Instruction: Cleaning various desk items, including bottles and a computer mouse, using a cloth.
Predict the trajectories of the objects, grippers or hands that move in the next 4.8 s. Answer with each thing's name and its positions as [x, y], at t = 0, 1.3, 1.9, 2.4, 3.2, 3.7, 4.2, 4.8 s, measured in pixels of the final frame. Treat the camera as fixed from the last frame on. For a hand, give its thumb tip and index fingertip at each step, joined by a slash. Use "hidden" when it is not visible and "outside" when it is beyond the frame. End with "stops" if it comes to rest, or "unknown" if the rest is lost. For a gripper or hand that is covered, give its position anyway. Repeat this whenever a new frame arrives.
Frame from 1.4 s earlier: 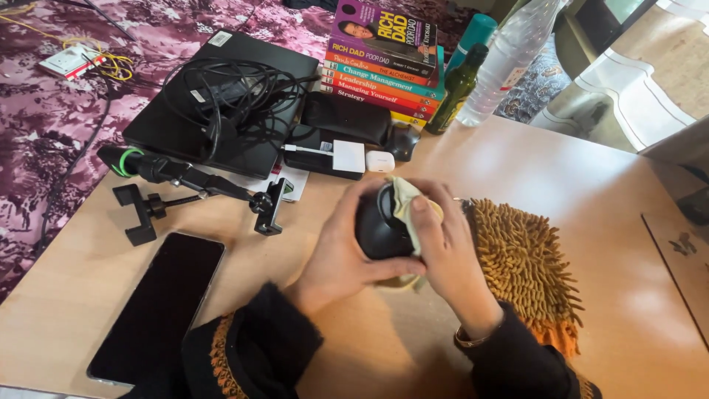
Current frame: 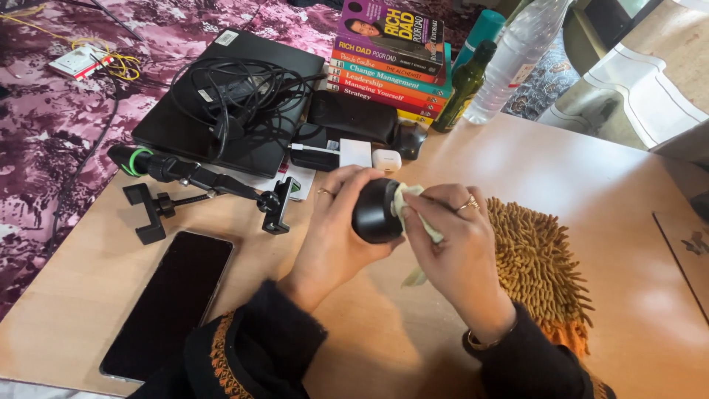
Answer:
round black HP speaker: [378, 211] [370, 202] [355, 211] [385, 226] [348, 214] [380, 213] [364, 212] [375, 217]
pale yellow cloth: [417, 219] [403, 229] [383, 211] [412, 225] [376, 208] [418, 226] [393, 204] [399, 202]
left hand: [399, 240]/[384, 172] [401, 223]/[366, 173] [328, 172]/[384, 178] [371, 179]/[381, 193] [354, 181]/[366, 173] [357, 191]/[369, 175] [392, 218]/[367, 182] [368, 193]/[369, 175]
right hand: [410, 209]/[406, 199] [423, 217]/[414, 194] [386, 243]/[378, 197] [427, 192]/[408, 182] [340, 258]/[375, 188] [359, 257]/[398, 178] [374, 257]/[389, 181] [367, 243]/[395, 188]

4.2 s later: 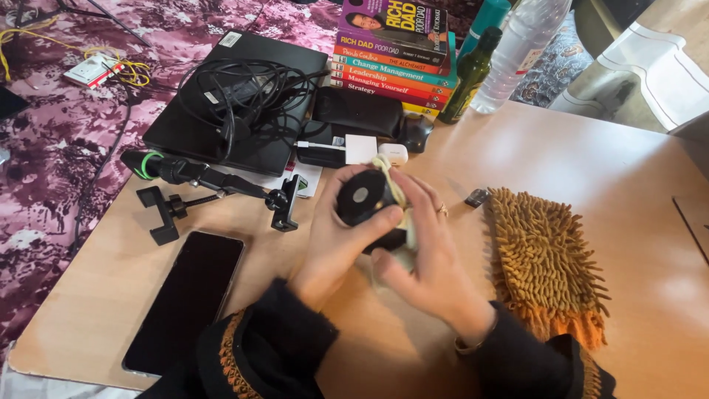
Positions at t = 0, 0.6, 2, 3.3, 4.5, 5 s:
round black HP speaker: [370, 208] [381, 213] [398, 219] [374, 207] [371, 201] [361, 194]
pale yellow cloth: [397, 199] [403, 197] [425, 270] [407, 209] [416, 213] [395, 228]
left hand: [398, 213]/[372, 178] [373, 188]/[374, 171] [427, 257]/[404, 181] [380, 245]/[382, 172] [377, 226]/[373, 163] [374, 221]/[353, 159]
right hand: [381, 252]/[394, 176] [374, 239]/[400, 183] [435, 184]/[417, 193] [397, 203]/[392, 199] [402, 202]/[396, 199] [380, 228]/[377, 221]

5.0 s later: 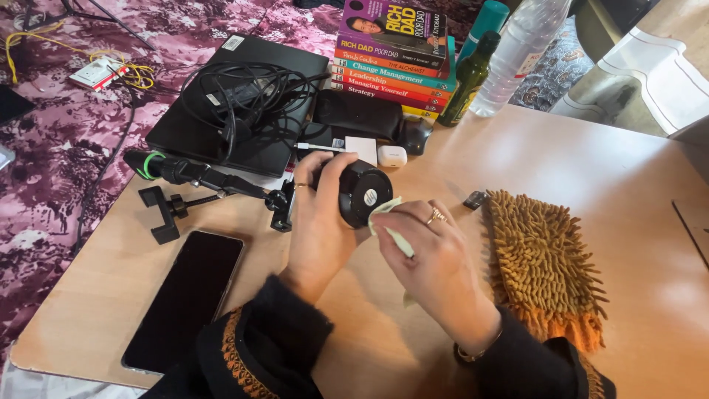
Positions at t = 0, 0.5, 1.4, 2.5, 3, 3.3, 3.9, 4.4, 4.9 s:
round black HP speaker: [361, 194] [373, 206] [371, 203] [365, 198] [379, 214] [366, 197] [367, 198] [397, 185] [386, 199]
pale yellow cloth: [394, 227] [414, 214] [415, 214] [395, 233] [414, 218] [399, 233] [403, 225] [424, 207] [412, 236]
left hand: [375, 221]/[354, 159] [377, 234]/[379, 169] [376, 228]/[375, 166] [371, 231]/[363, 165] [378, 246]/[388, 182] [373, 225]/[362, 163] [376, 226]/[359, 163] [369, 190]/[368, 161] [367, 179]/[370, 160]
right hand: [381, 227]/[377, 221] [403, 204]/[395, 203] [401, 203]/[395, 200] [380, 226]/[377, 223] [401, 206]/[398, 206] [384, 225]/[379, 223] [388, 220]/[383, 216] [362, 219]/[437, 152] [417, 194]/[408, 176]

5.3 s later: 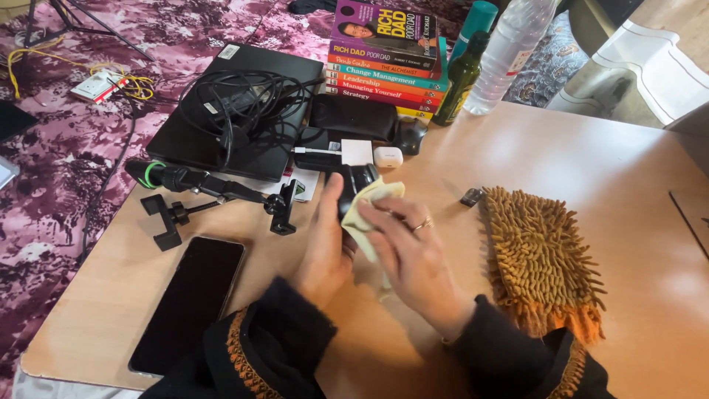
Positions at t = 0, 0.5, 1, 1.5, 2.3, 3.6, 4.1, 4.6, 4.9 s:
round black HP speaker: [356, 191] [371, 208] [342, 184] [365, 198] [376, 209] [360, 213] [395, 220] [401, 228] [380, 209]
pale yellow cloth: [368, 217] [397, 193] [354, 230] [385, 200] [412, 212] [380, 195] [412, 269] [426, 275] [418, 208]
left hand: [344, 169]/[355, 184] [384, 193]/[370, 179] [320, 168]/[348, 184] [367, 184]/[353, 167] [385, 196]/[371, 177] [352, 184]/[358, 178] [425, 259]/[402, 187] [425, 265]/[408, 191] [401, 239]/[377, 171]
right hand: [372, 231]/[363, 210] [401, 202]/[392, 185] [346, 266]/[335, 251] [393, 208]/[385, 194] [404, 200]/[396, 187] [370, 233]/[364, 199] [419, 191]/[407, 176] [407, 211]/[407, 186] [444, 177]/[417, 169]

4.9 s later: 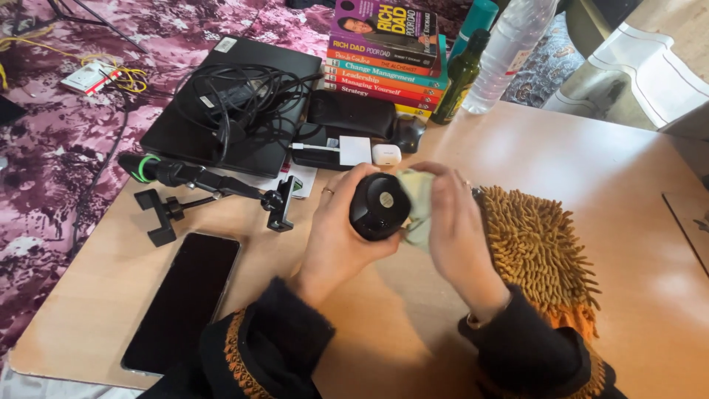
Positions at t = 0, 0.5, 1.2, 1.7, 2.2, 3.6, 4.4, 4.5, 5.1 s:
pale yellow cloth: [417, 205] [405, 204] [410, 205] [412, 206] [420, 205] [408, 218] [402, 222] [400, 225] [414, 212]
left hand: [399, 236]/[376, 167] [390, 241]/[386, 178] [385, 240]/[388, 179] [383, 242]/[390, 180] [384, 242]/[389, 179] [383, 237]/[386, 173] [378, 237]/[378, 173] [382, 234]/[383, 174] [385, 241]/[392, 180]
right hand: [444, 175]/[417, 166] [389, 203]/[388, 190] [402, 202]/[399, 196] [404, 199]/[401, 196] [405, 202]/[404, 199] [392, 215]/[395, 204] [398, 220]/[402, 214] [390, 220]/[394, 214] [403, 203]/[406, 198]

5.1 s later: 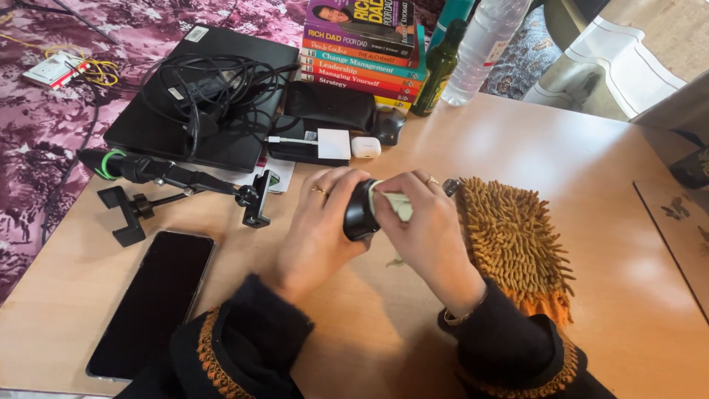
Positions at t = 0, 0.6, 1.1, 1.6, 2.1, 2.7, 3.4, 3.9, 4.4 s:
round black HP speaker: [361, 211] [362, 211] [358, 210] [364, 215] [353, 195] [331, 196] [533, 205] outside outside
pale yellow cloth: [395, 205] [397, 204] [390, 212] [398, 204] [413, 190] [386, 252] [395, 235] stops
left hand: [363, 235]/[368, 173] [364, 233]/[368, 175] [361, 233]/[363, 174] [364, 240]/[372, 180] [379, 222]/[346, 155] [372, 227]/[327, 160] [403, 275]/[373, 165] unknown
right hand: [379, 197]/[382, 192] [379, 199]/[382, 193] [367, 208]/[370, 200] [380, 197]/[383, 194] [397, 184]/[398, 175] [396, 183]/[379, 164] [512, 236]/[563, 176] outside outside

